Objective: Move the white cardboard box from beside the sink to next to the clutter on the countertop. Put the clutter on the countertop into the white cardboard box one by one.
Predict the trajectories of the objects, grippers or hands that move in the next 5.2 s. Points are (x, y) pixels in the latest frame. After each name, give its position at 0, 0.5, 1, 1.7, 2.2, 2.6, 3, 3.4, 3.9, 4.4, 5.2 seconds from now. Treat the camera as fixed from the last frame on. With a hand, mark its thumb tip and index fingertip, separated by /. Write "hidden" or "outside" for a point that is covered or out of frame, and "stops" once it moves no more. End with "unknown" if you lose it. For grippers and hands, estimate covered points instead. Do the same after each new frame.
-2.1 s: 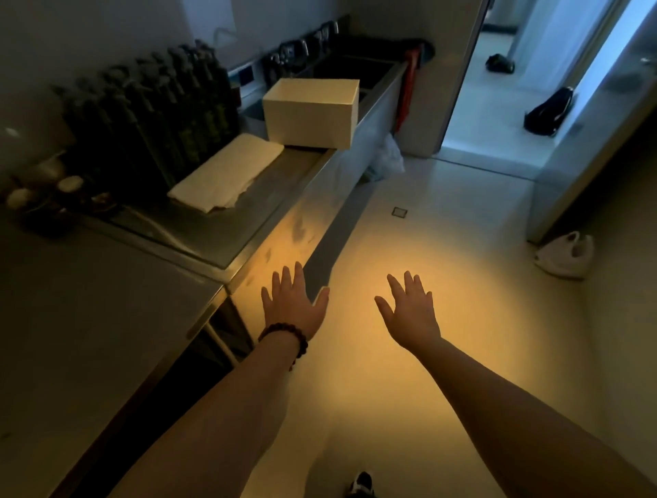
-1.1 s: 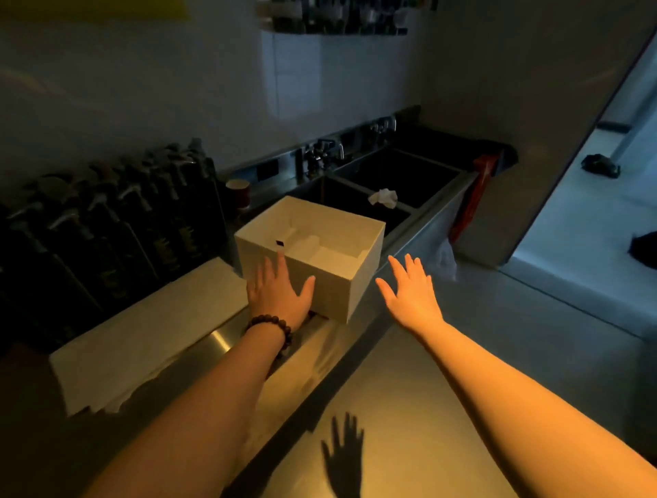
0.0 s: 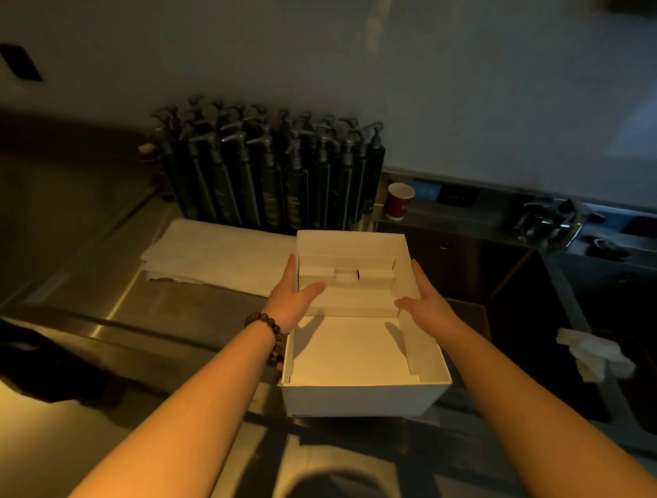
white cardboard box: (359, 323) (315, 297) (64, 277) outside outside outside outside outside outside outside outside
left hand: (324, 280)/(293, 253) (271, 272)/(253, 232) outside outside outside outside outside outside outside outside outside
right hand: (392, 302)/(408, 258) (345, 270)/(355, 221) (87, 237)/(103, 183) outside outside outside outside outside outside outside outside

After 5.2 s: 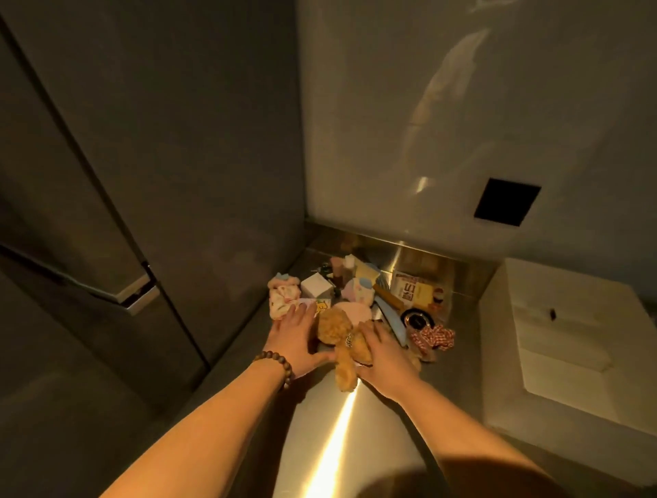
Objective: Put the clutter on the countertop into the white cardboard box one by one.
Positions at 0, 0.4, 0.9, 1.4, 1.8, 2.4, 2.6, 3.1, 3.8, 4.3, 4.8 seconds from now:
brown teddy bear: (347, 342) (355, 345) (365, 350) (373, 339) (454, 270) (596, 358) (577, 389) (568, 386) (564, 303) (557, 313) (557, 307)
purple and white cartoon tissue pack: (316, 306) (316, 306) (317, 318) (326, 346) (379, 309) (482, 274) (491, 276) (506, 282) (494, 267) (483, 270) (485, 269)
red-pink packet: (303, 333) (303, 333) (313, 341) (322, 369) (374, 334) (476, 301) (486, 303) (501, 308) (489, 289) (480, 290) (483, 289)
left hand: (338, 353)/(315, 299) (323, 354)/(314, 294) (328, 353)/(314, 301) (334, 380)/(320, 331) (385, 345)/(369, 293) (485, 313)/(469, 256) (494, 316)/(481, 259) (510, 323)/(498, 265) (498, 305)/(487, 251) (488, 303)/(478, 254) (490, 302)/(479, 252)
right hand: (351, 364)/(361, 320) (366, 362)/(362, 333) (379, 370)/(373, 337) (388, 357)/(382, 330) (459, 288)/(463, 257) (589, 364)/(591, 362) (578, 392)/(561, 376) (546, 403)/(531, 377) (537, 313)/(526, 294) (537, 344)/(528, 297) (529, 324)/(526, 294)

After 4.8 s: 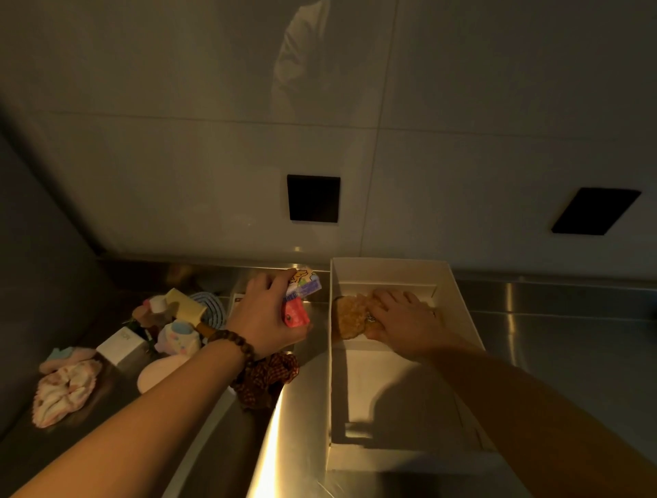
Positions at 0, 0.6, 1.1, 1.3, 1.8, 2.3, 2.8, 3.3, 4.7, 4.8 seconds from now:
brown teddy bear: (364, 319) (382, 324) stops
purple and white cartoon tissue pack: (303, 283) (358, 283) (382, 341) (364, 369) (355, 363) (354, 368) stops
red-pink packet: (296, 313) (336, 313) (309, 315) (301, 321) (305, 319) (373, 320) (366, 391) (361, 394) (396, 375) (396, 377)
left hand: (312, 322)/(294, 265) (353, 336)/(351, 262) (327, 334)/(316, 303) (323, 338)/(307, 314) (329, 331)/(318, 303) (392, 362)/(372, 283) (352, 383)/(333, 305) (350, 375)/(334, 306) stops
right hand: (367, 327)/(362, 292) (346, 277)/(350, 256) (385, 348)/(383, 312) (364, 389)/(358, 347) (354, 365)/(357, 340) (370, 320)/(367, 314) (379, 389)/(375, 388) (379, 408)/(364, 377) (390, 379)/(387, 345) (392, 381)/(386, 342)

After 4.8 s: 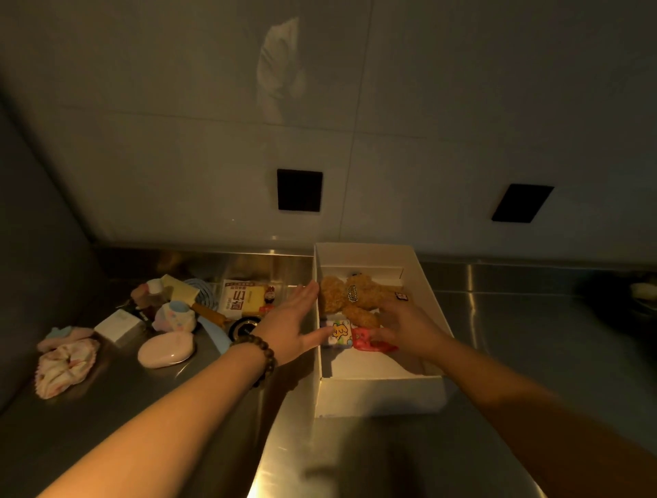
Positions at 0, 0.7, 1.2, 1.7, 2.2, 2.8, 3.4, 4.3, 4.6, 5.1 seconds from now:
pink oval case: (166, 349) (166, 349) (153, 361) (166, 375) (261, 248) (345, 359) stops
pale pink patterned scrunchie: (66, 362) (66, 362) (78, 352) (104, 353) (190, 267) (289, 287) (332, 284) (374, 273) (372, 276) (365, 274)
left hand: (334, 327)/(318, 280) (125, 395)/(94, 346) (94, 375)/(54, 331) (106, 362)/(93, 341) (191, 281)/(179, 252) (293, 302)/(288, 266) (338, 297)/(335, 257) (353, 343)/(333, 277) (353, 344)/(331, 276) (348, 338)/(327, 276)
right hand: (369, 337)/(363, 308) (172, 359)/(167, 337) (152, 374)/(151, 347) (169, 393)/(168, 348) (249, 273)/(262, 223) (353, 375)/(335, 341) (325, 276)/(322, 265) (374, 265)/(374, 250) (382, 269)/(382, 272) (367, 268)/(359, 256)

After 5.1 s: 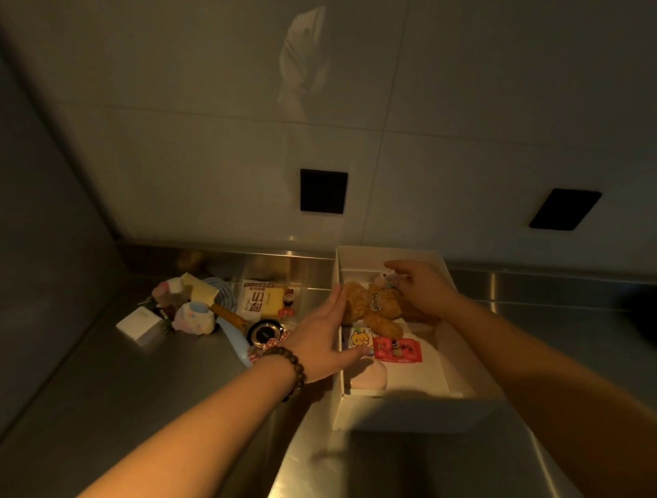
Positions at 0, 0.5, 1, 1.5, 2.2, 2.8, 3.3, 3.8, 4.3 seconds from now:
pale pink patterned scrunchie: (388, 279) (403, 281) stops
pastel pouch with blue cap: (194, 318) (194, 318) (186, 318) (184, 323) (371, 239) (353, 271) stops
small white box: (142, 325) (142, 325) (147, 321) (149, 325) (242, 292) (285, 289) (356, 289) (413, 356) (403, 377)
left hand: (373, 352)/(350, 283) (212, 338)/(206, 306) (159, 338)/(121, 299) (155, 333)/(134, 317) (252, 312)/(230, 276) (294, 307)/(274, 269) (367, 311)/(352, 267) (373, 345)/(355, 277) (367, 343)/(356, 283)
right hand: (392, 275)/(383, 262) (260, 299)/(254, 279) (186, 324)/(186, 285) (176, 321)/(178, 306) (372, 240)/(375, 225) (359, 268)/(355, 268) (360, 308)/(346, 265) (409, 359)/(392, 339) (416, 369)/(392, 362)

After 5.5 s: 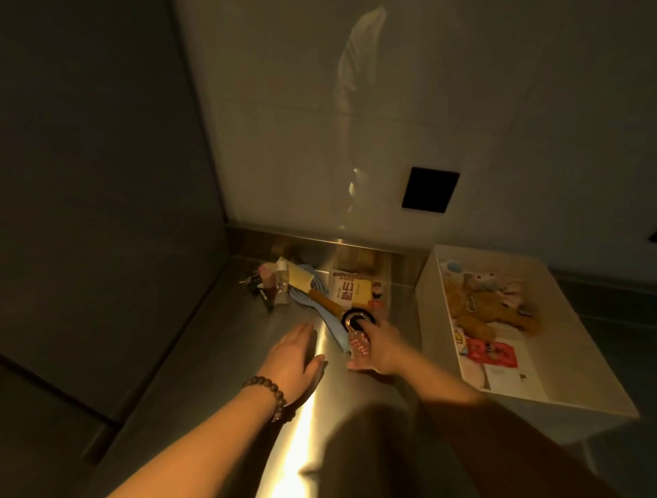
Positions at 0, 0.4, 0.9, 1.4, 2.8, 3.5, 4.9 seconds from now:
red checkered scrunchie: (360, 347) (372, 343) (366, 344) (363, 326) (540, 371) (557, 387) hidden
yellow spatula with wooden handle: (312, 291) (312, 291) (300, 299) (299, 297) (433, 259) (456, 266) (480, 349)
light blue hairbrush: (320, 307) (320, 307) (304, 315) (311, 315) stops
left hand: (324, 351)/(312, 315) (349, 351)/(352, 315) (319, 348)/(313, 357) (316, 324)/(292, 297) (429, 288)/(431, 261) (454, 295)/(460, 273) (496, 352)/(456, 284)
right hand: (346, 364)/(357, 317) (367, 358)/(371, 328) (357, 362)/(364, 336) (354, 342)/(361, 314) (498, 353)/(482, 340) (511, 292)/(498, 298) (491, 360)/(476, 342)

